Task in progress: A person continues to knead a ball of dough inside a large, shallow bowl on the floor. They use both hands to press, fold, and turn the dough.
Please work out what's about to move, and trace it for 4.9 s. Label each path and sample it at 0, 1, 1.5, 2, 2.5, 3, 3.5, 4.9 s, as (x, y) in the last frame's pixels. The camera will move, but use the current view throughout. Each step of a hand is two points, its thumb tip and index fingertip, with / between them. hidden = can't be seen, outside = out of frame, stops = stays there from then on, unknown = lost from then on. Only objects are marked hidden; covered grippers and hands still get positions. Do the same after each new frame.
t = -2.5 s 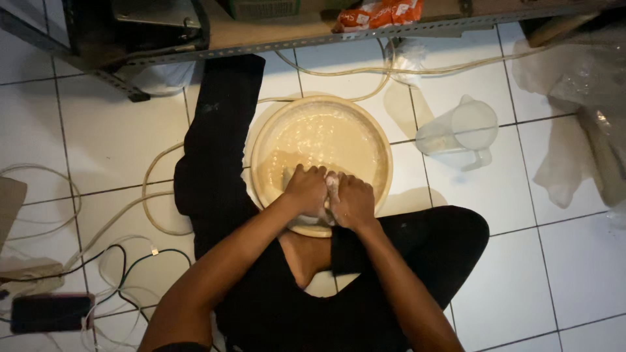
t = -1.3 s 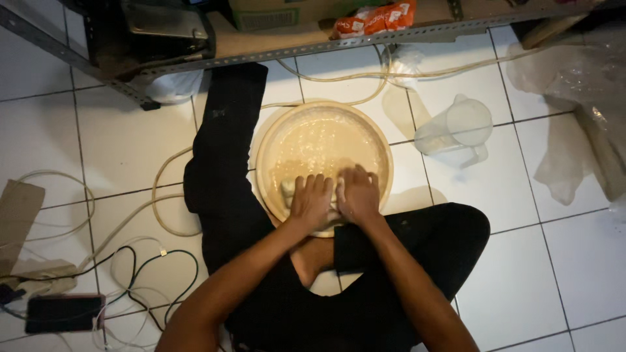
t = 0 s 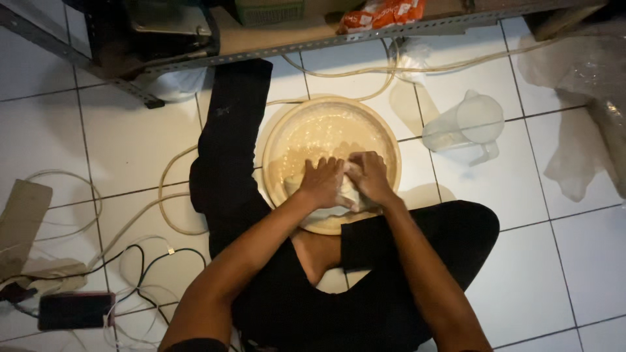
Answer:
ball of white dough: (333, 190) (326, 188) (316, 186) (322, 185) (337, 182) (350, 180) (346, 184) (347, 163)
left hand: (359, 207)/(342, 168) (343, 184)/(328, 154) (323, 179)/(324, 158) (310, 203)/(301, 171) (361, 177)/(336, 158) (389, 170)/(377, 135) (361, 153)/(355, 138) (359, 145)/(354, 135)
right hand: (347, 168)/(352, 157) (365, 201)/(358, 180) (321, 182)/(332, 156) (326, 155)/(340, 160) (343, 157)/(350, 159) (373, 135)/(346, 159) (352, 161)/(354, 156) (352, 154)/(360, 132)

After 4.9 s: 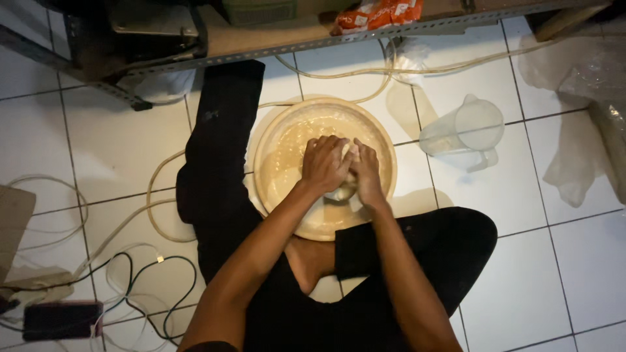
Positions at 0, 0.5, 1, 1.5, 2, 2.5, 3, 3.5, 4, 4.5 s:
ball of white dough: (340, 172) (336, 161) (338, 179) (335, 189) (337, 188) (335, 180) (332, 207) (336, 199) (334, 189) (335, 206)
left hand: (353, 154)/(348, 143) (356, 120)/(339, 133) (346, 149)/(341, 148) (353, 169)/(339, 167) (369, 163)/(342, 162) (358, 140)/(339, 153) (342, 179)/(348, 155) (342, 183)/(338, 181) (343, 156)/(337, 164) (354, 190)/(338, 190)
right hand: (346, 163)/(354, 140) (353, 128)/(354, 139) (357, 151)/(351, 149) (345, 168)/(354, 156) (351, 162)/(353, 170) (355, 156)/(356, 157) (354, 183)/(351, 182) (345, 177)/(349, 194) (356, 160)/(358, 179) (359, 186)/(358, 201)

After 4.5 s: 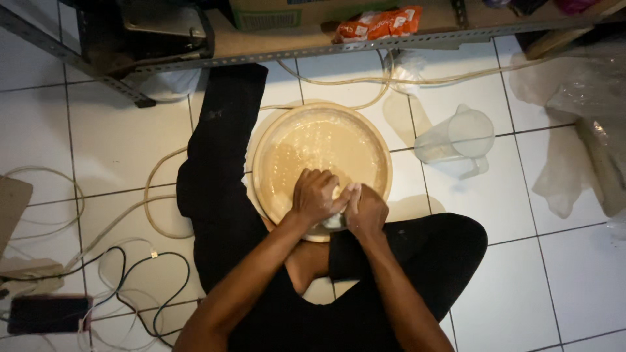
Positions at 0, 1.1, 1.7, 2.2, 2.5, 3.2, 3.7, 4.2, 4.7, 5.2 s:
ball of white dough: (333, 203) (324, 175) (330, 172) (328, 193) (326, 192) (327, 190) (335, 197) (332, 192) (324, 189) (311, 188)
left hand: (352, 188)/(336, 188) (349, 156)/(332, 162) (348, 140)/(332, 153) (332, 181)/(325, 179) (334, 183)/(328, 179) (336, 170)/(325, 169) (344, 176)/(336, 166) (338, 192)/(332, 169) (325, 185)/(327, 161) (295, 207)/(308, 160)
right hand: (357, 185)/(355, 200) (336, 165)/(340, 169) (344, 160)/(348, 160) (337, 185)/(339, 169) (334, 166)/(336, 177) (339, 158)/(339, 179) (348, 173)/(361, 183) (351, 207)/(363, 183) (337, 208)/(335, 187) (310, 163)/(333, 164)

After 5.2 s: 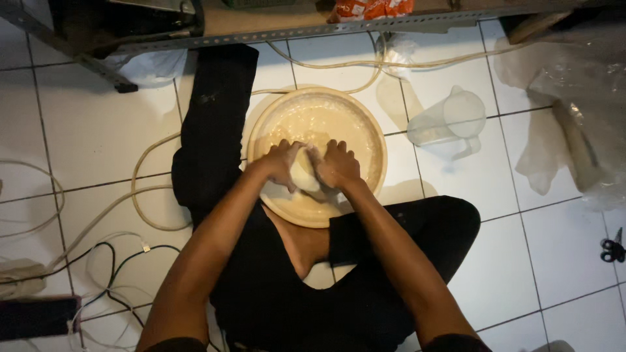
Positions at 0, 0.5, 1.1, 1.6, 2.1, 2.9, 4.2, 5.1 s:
ball of white dough: (309, 173) (317, 171) (327, 178) (332, 179) (332, 177) (335, 198) (323, 148) (322, 174)
left hand: (293, 193)/(304, 146) (296, 161)/(295, 156) (354, 175)/(332, 140) (366, 158)/(352, 145) (358, 135)/(339, 131) (343, 180)/(337, 180) (327, 107)/(323, 118) (350, 151)/(339, 156)
right hand: (308, 148)/(329, 149) (319, 141)/(332, 144) (332, 138)/(329, 147) (361, 141)/(347, 141) (355, 130)/(337, 146) (350, 168)/(345, 190) (330, 119)/(340, 131) (330, 149)/(331, 158)

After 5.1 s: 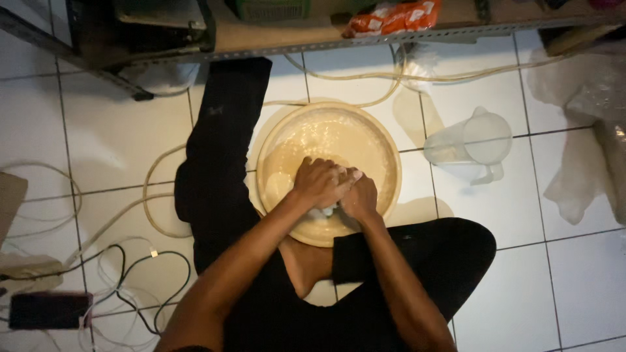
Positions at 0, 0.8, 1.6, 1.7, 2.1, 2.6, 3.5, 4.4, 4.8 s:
left hand: (358, 175)/(347, 177) (341, 144)/(330, 144) (356, 201)/(340, 191) (356, 189)/(340, 185) (355, 162)/(337, 171) (350, 183)/(339, 171) (341, 165)/(325, 156) (323, 161)/(322, 165) (342, 187)/(338, 187)
right hand: (338, 170)/(339, 177) (347, 154)/(346, 171) (344, 200)/(348, 194) (345, 191)/(350, 190) (350, 180)/(351, 184) (347, 194)/(352, 187) (329, 211)/(350, 198) (331, 148)/(339, 165) (353, 167)/(352, 167)

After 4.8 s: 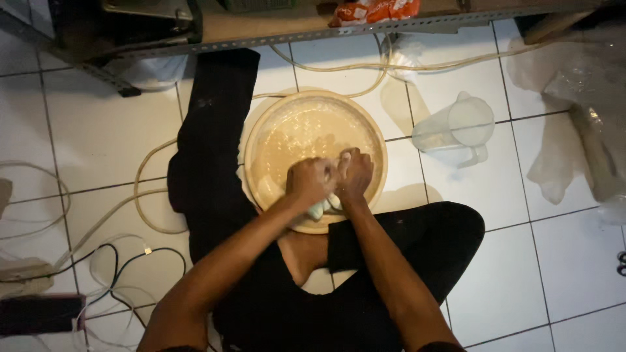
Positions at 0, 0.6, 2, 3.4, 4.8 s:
ball of white dough: (322, 193) (323, 200) (328, 188) (319, 178) (321, 187)
left hand: (335, 173)/(331, 173) (349, 185)/(329, 168) (329, 201)/(327, 176) (343, 186)/(327, 155) (350, 191)/(329, 162)
right hand: (345, 154)/(343, 155) (331, 166)/(336, 175) (343, 196)/(341, 173) (338, 141)/(339, 156) (328, 158)/(335, 169)

